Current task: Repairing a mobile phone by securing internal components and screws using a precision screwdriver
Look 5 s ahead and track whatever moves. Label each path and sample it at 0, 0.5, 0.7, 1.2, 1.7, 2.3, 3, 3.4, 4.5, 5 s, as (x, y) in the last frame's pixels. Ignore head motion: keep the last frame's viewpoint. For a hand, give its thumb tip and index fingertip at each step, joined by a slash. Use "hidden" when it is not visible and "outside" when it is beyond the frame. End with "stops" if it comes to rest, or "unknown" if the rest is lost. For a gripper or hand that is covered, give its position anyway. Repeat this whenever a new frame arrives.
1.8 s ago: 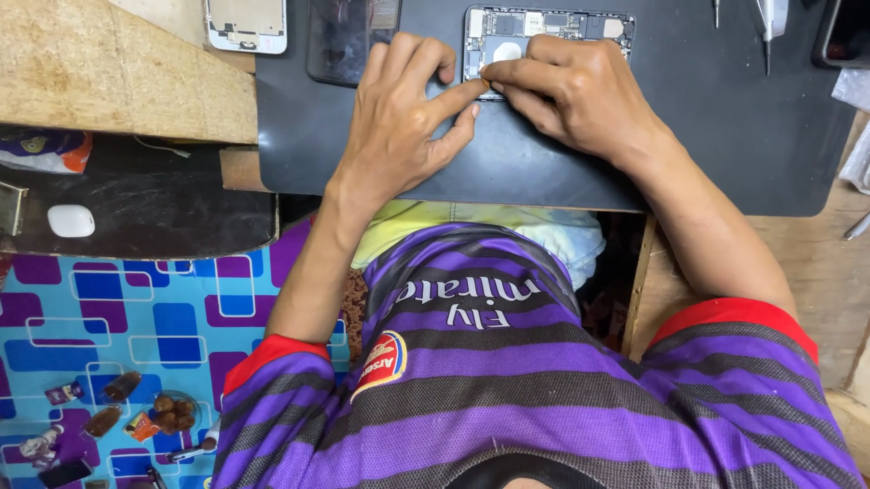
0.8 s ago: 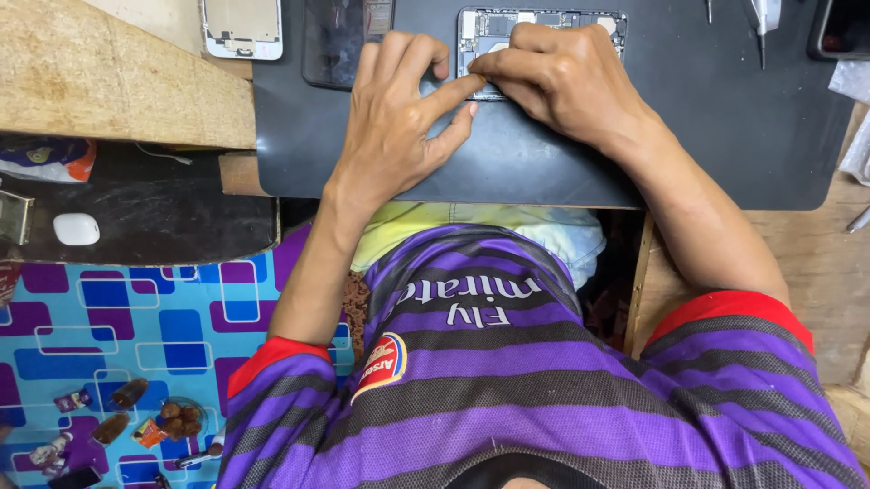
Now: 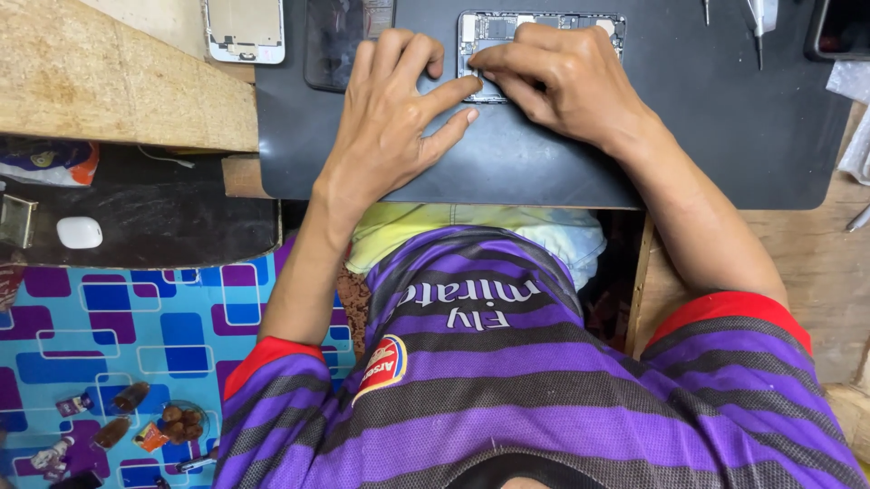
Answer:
left hand: (472, 105)/(473, 82) (472, 104)/(472, 83) (471, 105)/(472, 80) (469, 108)/(472, 84) (471, 109)/(475, 84) (473, 108)/(474, 83) (473, 108)/(472, 85) (473, 105)/(474, 84) (479, 135)/(479, 88) (475, 133)/(474, 89)
right hand: (497, 74)/(480, 64) (495, 72)/(481, 70) (493, 74)/(480, 70) (495, 75)/(479, 73) (520, 59)/(505, 51) (506, 76)/(489, 74) (498, 78)/(481, 71) (499, 78)/(481, 73) unknown

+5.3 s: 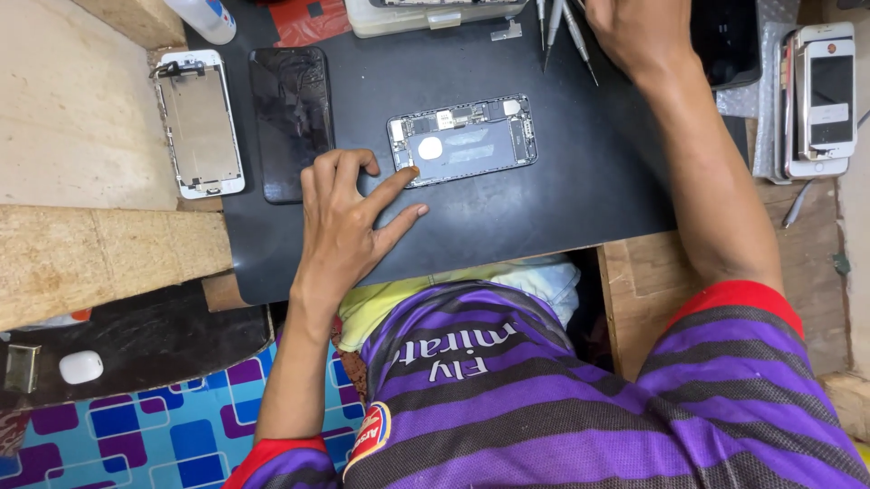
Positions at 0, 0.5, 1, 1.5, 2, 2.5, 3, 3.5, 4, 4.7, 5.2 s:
precision screwdriver with blue cap: hidden (560, 19) (372, 40) (376, 46) (413, 49) (412, 54) (416, 53) (421, 56) (420, 59) (434, 95) (447, 125)

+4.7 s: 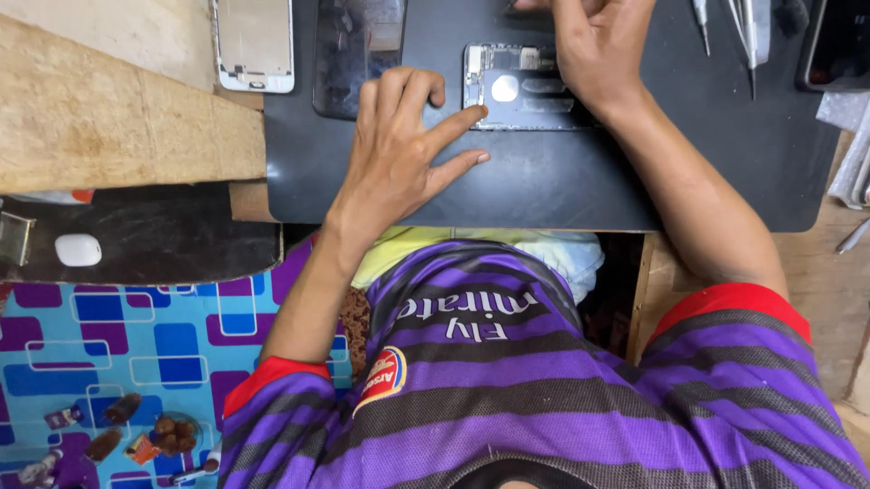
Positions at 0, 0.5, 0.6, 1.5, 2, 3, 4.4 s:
precision screwdriver with blue cap: (534, 23) (546, 61) (543, 63) (536, 60) (517, 60) (514, 59) outside
right hand: outside (517, 78)/(584, 31) (515, 80)/(579, 28) (512, 77)/(571, 21) (498, 79)/(533, 23) (496, 74)/(534, 25) outside

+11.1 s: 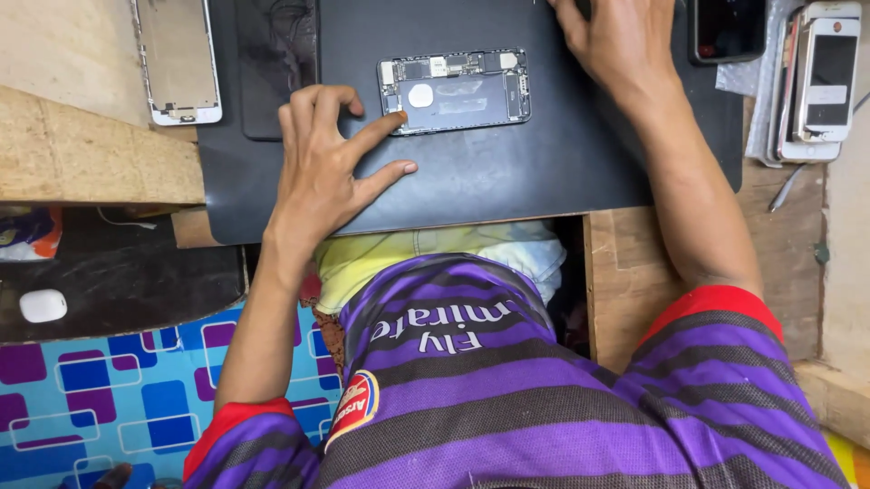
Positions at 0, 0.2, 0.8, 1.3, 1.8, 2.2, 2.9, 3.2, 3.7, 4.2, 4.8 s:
left hand: (417, 165)/(401, 117) (417, 164)/(403, 119) (419, 169)/(404, 121) (419, 171)/(400, 120) (422, 146)/(405, 104) (447, 83)/(453, 71) (443, 85)/(453, 70) (444, 83)/(442, 67) (442, 82)/(452, 74) (450, 91)/(450, 73) (469, 115)/(452, 58)

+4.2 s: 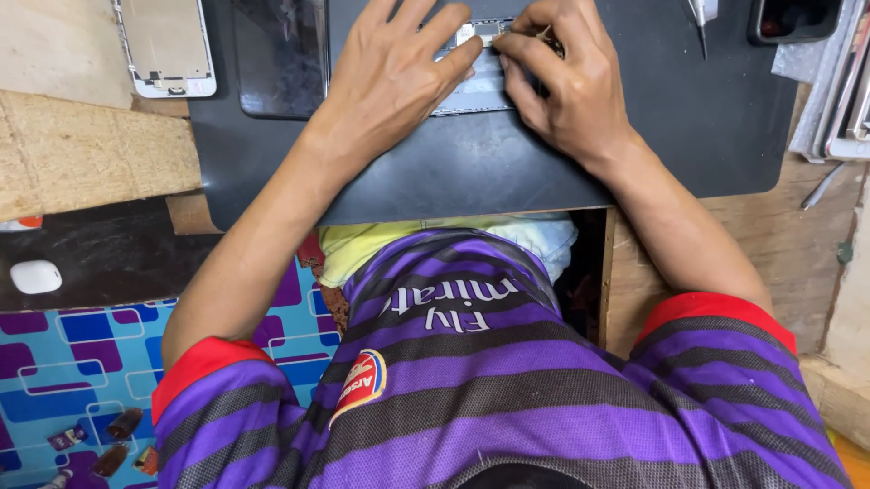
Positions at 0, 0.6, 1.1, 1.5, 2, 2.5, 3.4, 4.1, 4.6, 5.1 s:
left hand: (472, 60)/(473, 39) (489, 88)/(477, 20) (472, 36)/(471, 8) (468, 31)/(469, 3) (473, 35)/(474, 1) (382, 45)/(390, 21) (424, 82)/(408, 49) (481, 47)/(490, 24) (494, 43)/(498, 29) (486, 31)/(493, 21)
right hand: (504, 58)/(498, 42) (495, 67)/(491, 42) (500, 56)/(490, 39) (519, 35)/(512, 16) (499, 64)/(492, 41) (492, 60)/(485, 34) (500, 61)/(485, 34) (516, 43)/(515, 33) (514, 42)/(515, 36) (517, 49)/(518, 32)

